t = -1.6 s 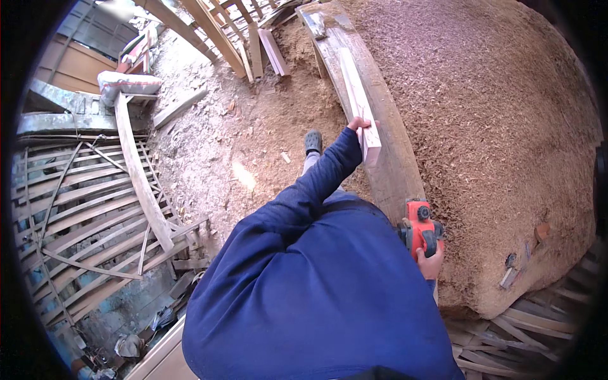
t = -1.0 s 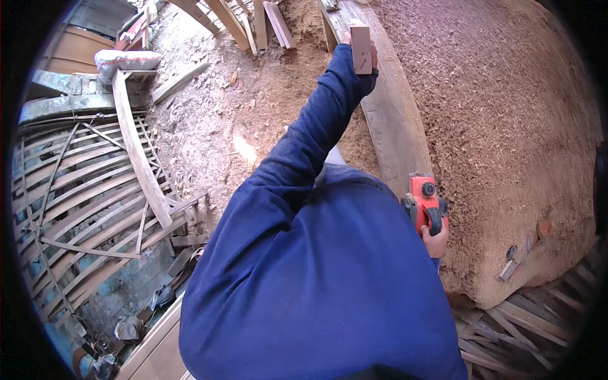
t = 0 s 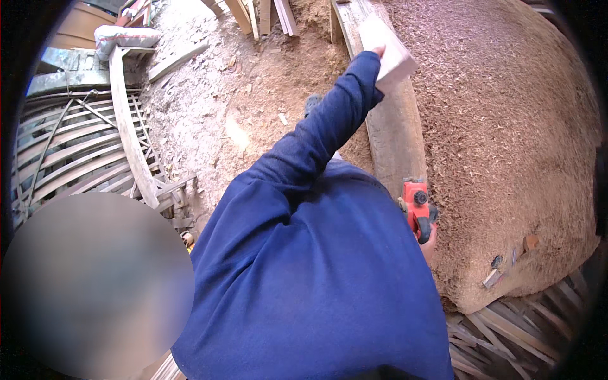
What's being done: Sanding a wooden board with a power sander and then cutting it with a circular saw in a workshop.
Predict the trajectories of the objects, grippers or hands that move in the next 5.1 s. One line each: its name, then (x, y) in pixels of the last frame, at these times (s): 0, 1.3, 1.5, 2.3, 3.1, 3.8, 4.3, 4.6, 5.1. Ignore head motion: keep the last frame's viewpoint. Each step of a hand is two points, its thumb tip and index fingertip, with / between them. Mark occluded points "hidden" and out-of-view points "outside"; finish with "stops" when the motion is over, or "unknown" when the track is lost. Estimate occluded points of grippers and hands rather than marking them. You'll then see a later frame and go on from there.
pale wooden board: (388, 52) (366, 65) (369, 59) (365, 59) (363, 55) (357, 47) (360, 51) stops
red electric planer: (418, 211) (405, 246) (405, 251) (408, 262) stops
small wooden marking gauge: (491, 278) (491, 278) (491, 278) (491, 278) (467, 189) (389, 97) stops
left hand: (386, 52)/(389, 57) (364, 75)/(366, 76) (362, 81)/(364, 81) (372, 103)/(367, 96) (383, 101)/(346, 71) (379, 89)/(344, 61) (383, 92)/(345, 69) stops
right hand: (413, 233)/(425, 221) (406, 267)/(420, 255) (407, 268)/(420, 255) (483, 272)/(492, 272) (455, 200)/(475, 191) (394, 113)/(390, 80) (389, 113)/(394, 74) (391, 108)/(391, 70) (392, 109)/(388, 73)

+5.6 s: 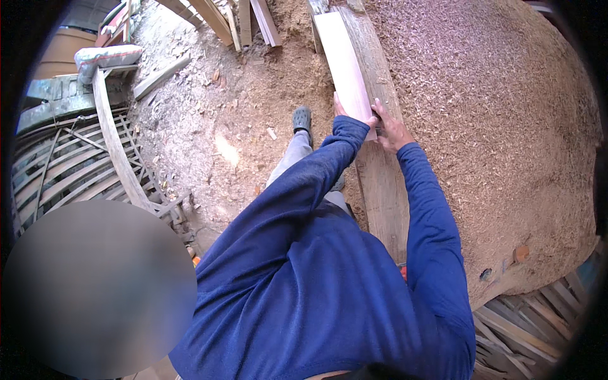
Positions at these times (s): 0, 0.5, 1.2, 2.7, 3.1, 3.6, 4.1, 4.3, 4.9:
pale wooden board: (347, 72) (345, 72) (345, 72) (346, 105) stops
left hand: (373, 119)/(332, 95) (373, 118)/(332, 95) (373, 118)/(332, 95) (280, 98)/(283, 113) (295, 131)/(289, 137) (312, 207)/(304, 210) (278, 283)/(289, 274) (264, 282)/(278, 275) (285, 287)/(289, 280)
right hand: (381, 136)/(377, 100) (380, 136)/(377, 100) (381, 136)/(375, 100) (318, 274)/(343, 275) (245, 288)/(260, 299) (251, 309)/(260, 313) (253, 293)/(256, 288) (266, 301)/(273, 302) (303, 287)/(302, 288)

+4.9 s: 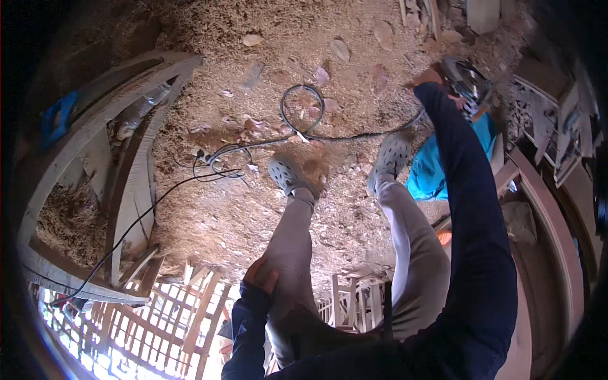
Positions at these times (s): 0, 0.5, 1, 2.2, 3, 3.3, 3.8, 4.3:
pale wooden board: (131, 306) (131, 306) (131, 306) (131, 306) (131, 306) (129, 292) stops
red circular saw: (461, 87) (477, 119) outside (149, 364) (121, 325) stops
left hand: (276, 276)/(266, 261) (289, 280)/(277, 261) (301, 319)/(290, 310) (231, 301)/(235, 296) (137, 300)/(129, 299) (139, 286)/(124, 280) (138, 282)/(127, 278) (135, 279)/(126, 276)
right hand: (416, 78)/(423, 76) (446, 99)/(457, 92) outside (143, 356)/(141, 352) (119, 321)/(117, 317) stops

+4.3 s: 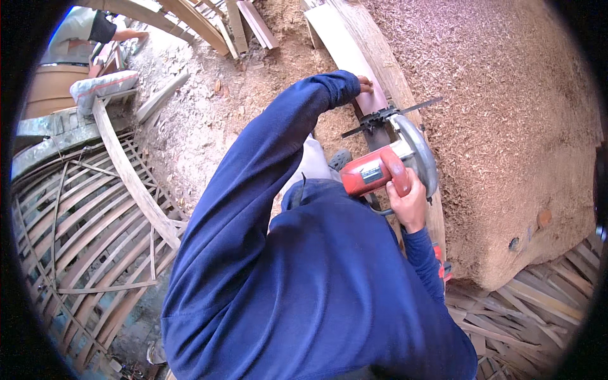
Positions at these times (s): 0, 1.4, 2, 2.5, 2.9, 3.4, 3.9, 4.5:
pale wooden board: (348, 57) (345, 55) (344, 50) (345, 55) (344, 51) (342, 51) (342, 51) (338, 44)
red circular saw: (391, 163) (382, 159) (377, 151) (371, 140) (368, 131) (365, 118) (358, 100) (349, 86)
left hand: (356, 100)/(374, 92) (353, 105)/(374, 91) (351, 85)/(364, 58) (344, 74)/(341, 41) (345, 74)/(341, 41) (338, 64)/(342, 44) (337, 60)/(339, 38) (339, 44)/(324, 24)
right hand: (392, 183)/(397, 173) (384, 178)/(389, 172) (378, 170)/(383, 163) (372, 161)/(378, 154) (370, 151)/(374, 143) (367, 135)/(372, 131) (359, 117)/(365, 110) (354, 102)/(359, 96)

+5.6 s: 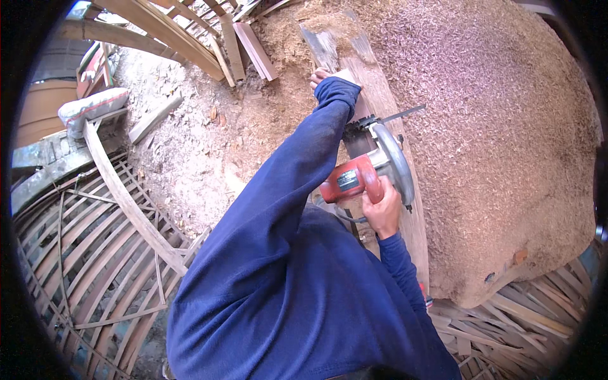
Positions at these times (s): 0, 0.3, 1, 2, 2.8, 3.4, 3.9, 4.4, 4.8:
pale wooden board: (359, 106) (360, 106) (350, 97) (340, 75) (331, 68) (338, 68) (338, 66) (369, 166) (365, 154)
red circular saw: (370, 171) (370, 172) (367, 161) (355, 131) (348, 119) (349, 119) (344, 106) (336, 85) (329, 70)
left hand: (359, 85)/(322, 72) (360, 85)/(321, 68) (333, 68)/(327, 68) (329, 59)/(320, 61) (281, 146)/(280, 143) (377, 177)/(373, 176) (377, 177)/(374, 172) (376, 183)/(369, 171) (371, 175)/(368, 177)
right hand: (369, 192)/(374, 185) (367, 194)/(374, 185) (366, 186)/(373, 177) (357, 149)/(362, 143) (352, 133)/(355, 126) (354, 132)/(358, 127) (350, 119)/(354, 116) (341, 96)/(344, 91) (330, 77)/(334, 70)

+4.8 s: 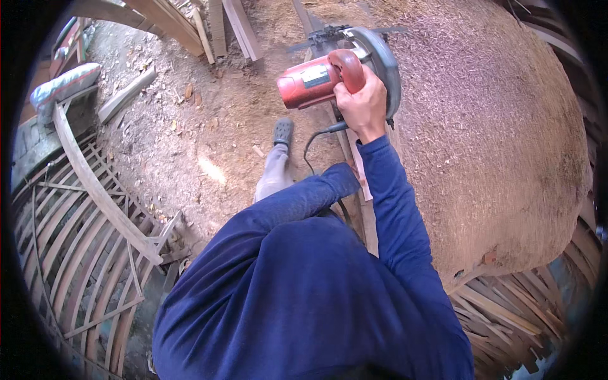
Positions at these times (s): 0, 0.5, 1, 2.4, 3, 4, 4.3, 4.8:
pale wooden board: (359, 161) (354, 143) (362, 124) stops
red circular saw: (342, 74) (331, 36) (453, 156) (403, 297) (359, 344) (307, 315) (306, 294) (302, 281)
left hand: (358, 177)/(354, 178) (355, 180)/(355, 180) (339, 207)/(337, 192) (321, 210)/(322, 205) (310, 283)/(322, 280) (286, 285)/(286, 279) (284, 284)/(285, 279) (277, 276)/(287, 268)
right hand: (342, 83)/(347, 75) (329, 38)/(335, 32) (462, 189)/(476, 170) (397, 316)/(407, 313) (351, 368)/(357, 367) (295, 297)/(298, 296) (300, 277)/(301, 278) (298, 265)/(297, 266)

